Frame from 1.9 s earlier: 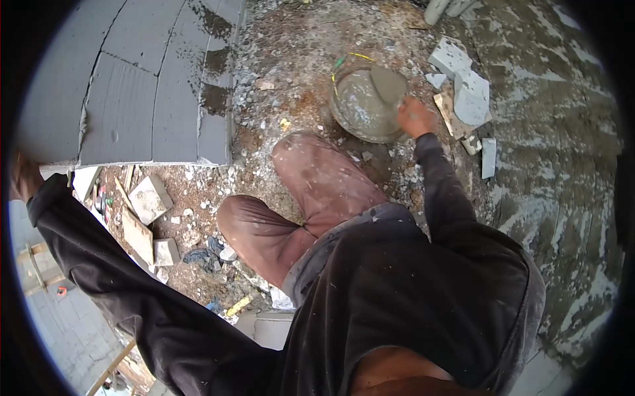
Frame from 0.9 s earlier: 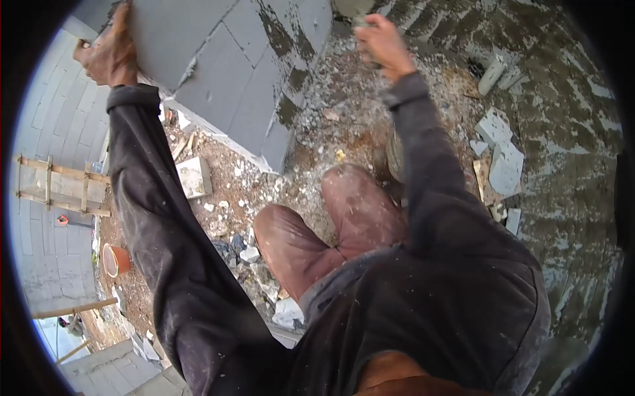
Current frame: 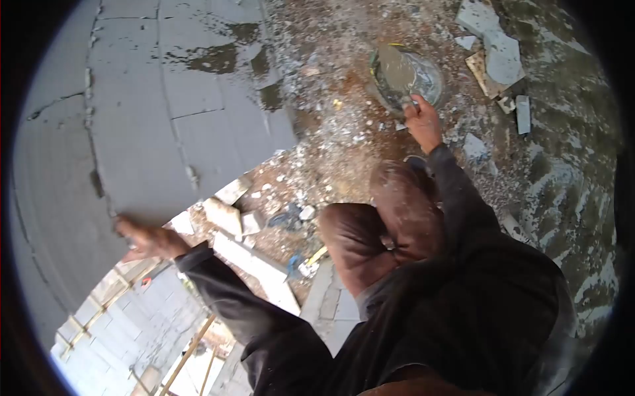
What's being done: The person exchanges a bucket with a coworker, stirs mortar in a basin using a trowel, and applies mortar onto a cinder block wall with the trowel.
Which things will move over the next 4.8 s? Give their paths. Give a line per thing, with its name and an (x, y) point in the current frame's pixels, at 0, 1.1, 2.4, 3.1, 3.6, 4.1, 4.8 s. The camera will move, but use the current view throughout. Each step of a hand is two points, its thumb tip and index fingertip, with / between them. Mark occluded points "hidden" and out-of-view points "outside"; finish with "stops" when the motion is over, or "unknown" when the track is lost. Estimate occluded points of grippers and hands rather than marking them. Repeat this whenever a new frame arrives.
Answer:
mortar-coated pointed trowel: (399, 73) (395, 89) (411, 82) (297, 98) (435, 74) (407, 77) outside
right hand: (405, 103)/(409, 92) (413, 106)/(416, 106) (420, 95)/(426, 96) (314, 113)/(316, 107) (440, 90)/(444, 89) (433, 92)/(432, 97) (236, 20)/(243, 7)

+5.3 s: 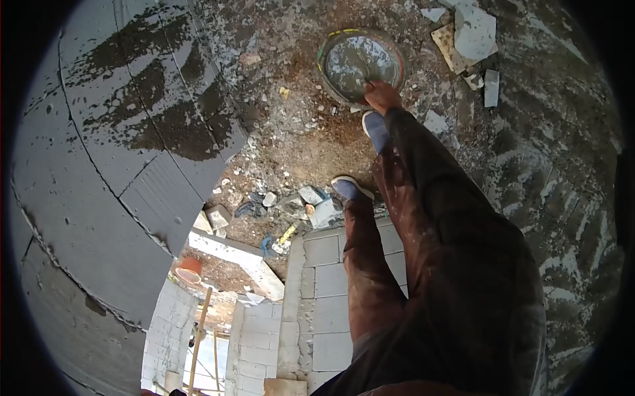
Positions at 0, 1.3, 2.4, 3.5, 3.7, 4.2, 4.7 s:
mortar-coated pointed trowel: hidden (387, 85) (202, 348) (374, 114) (321, 150) (302, 198) (357, 77)

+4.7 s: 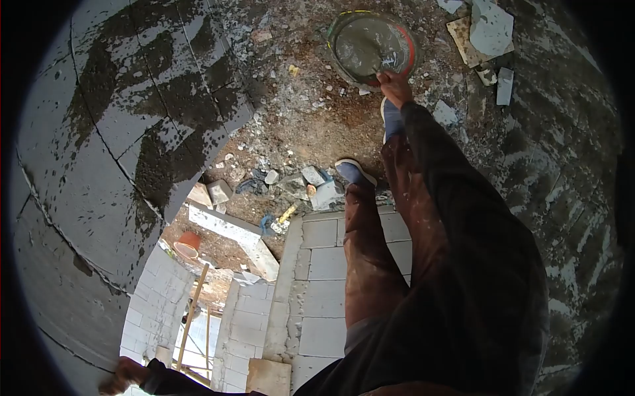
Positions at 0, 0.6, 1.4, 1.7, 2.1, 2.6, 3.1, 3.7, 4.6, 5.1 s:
mortar-coated pointed trowel: (367, 57) (268, 105) (407, 55) (368, 55) outside (124, 285) (395, 52) (479, 95) (395, 84) (359, 58)
left hand: (97, 382)/(94, 381) (101, 371)/(95, 369) (102, 376)/(97, 383) (100, 383)/(96, 382) (111, 364)/(103, 372) (102, 358)/(94, 366) (332, 342)/(317, 335) (346, 333)/(338, 328) (350, 341)/(344, 335) (337, 317)/(326, 312)
right hand: (378, 73)/(382, 75) (230, 179)/(241, 160) (412, 76)/(415, 75) (380, 68)/(380, 73) (398, 50)/(395, 26) (171, 298)/(150, 287) (404, 77)/(408, 71) (443, 199)/(445, 148) (418, 115)/(420, 102) (383, 71)/(379, 67)

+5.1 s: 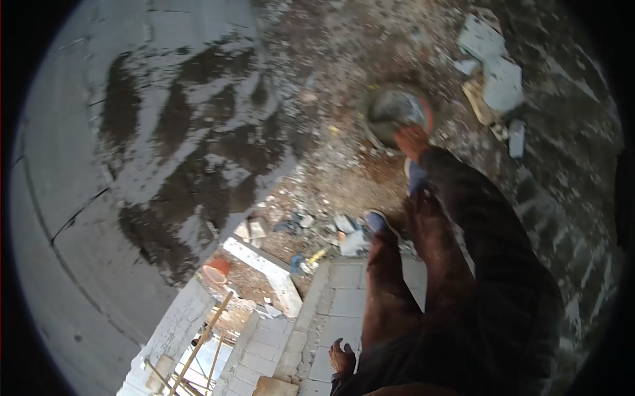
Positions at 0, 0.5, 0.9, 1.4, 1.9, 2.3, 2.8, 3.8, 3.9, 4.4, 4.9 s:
mortar-coated pointed trowel: (385, 129) (406, 115) (409, 127) (384, 125) (410, 116) (404, 121) (416, 117) (390, 99) (389, 117) (391, 130) (407, 114)
left hand: (349, 343)/(341, 338) (380, 241)/(350, 223) (375, 236)/(352, 220) (373, 235)/(352, 220) (372, 228)/(349, 213) (374, 233)/(351, 216) (377, 234)/(355, 216) (375, 234)/(352, 220) (376, 235)/(353, 219) (370, 232)/(349, 221) (370, 234)/(349, 222)
right hand: (403, 139)/(401, 136) (413, 124)/(413, 115) (423, 123)/(424, 119) (397, 129)/(397, 128) (410, 126)/(410, 128) (403, 131)/(404, 132) (435, 133)/(432, 122) (401, 113)/(394, 104) (410, 122)/(401, 113) (399, 129)/(399, 138) (410, 120)/(415, 116)

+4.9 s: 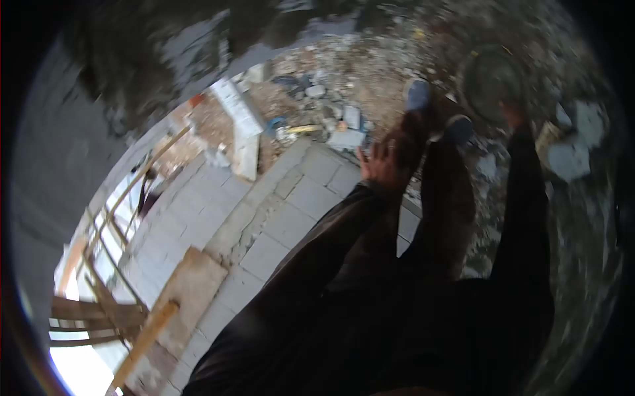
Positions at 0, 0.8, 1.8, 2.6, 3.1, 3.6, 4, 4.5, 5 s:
mortar-coated pointed trowel: (501, 91) (492, 80) (503, 90) (504, 83) (492, 69) (514, 94) (489, 84) (486, 86) (502, 105)
right hand: (500, 99)/(504, 100) (495, 92)/(486, 96) (495, 106)/(499, 104) (502, 100)/(500, 94) (492, 85)/(493, 80) (507, 115)/(510, 114) (500, 107)/(504, 102) (492, 99)/(493, 92) (510, 116)/(512, 113)

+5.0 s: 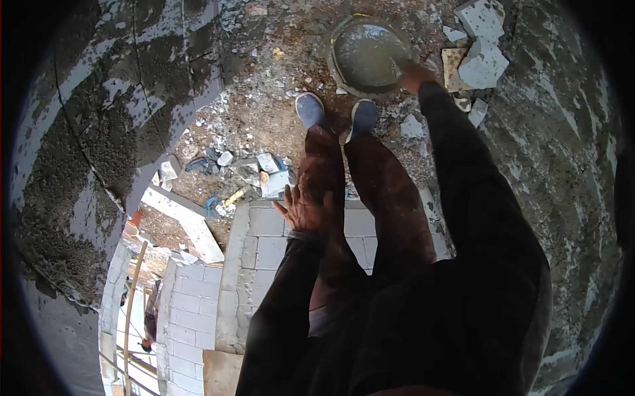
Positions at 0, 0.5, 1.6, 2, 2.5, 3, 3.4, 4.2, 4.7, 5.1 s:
mortar-coated pointed trowel: (387, 68) (367, 51) (378, 54) (390, 48) outside outside outside outside outside hidden
round mortar bucket: (370, 56) (370, 56) (370, 56) (370, 56) (370, 56) (375, 31) outside outside stops
left hand: (330, 193)/(302, 170) (328, 193)/(301, 172) (335, 192)/(308, 170) (335, 192)/(309, 172) (334, 192)/(308, 173) (329, 188)/(304, 169) (323, 162)/(298, 151) (304, 61)/(285, 52) (228, 9)/outside (204, 13)/(180, 4)
right hand: (399, 73)/(401, 68) (380, 57)/(374, 65) (387, 63)/(391, 61) (400, 77)/(409, 62) (342, 4)/(344, 7) outside outside outside outside outside/(417, 2)

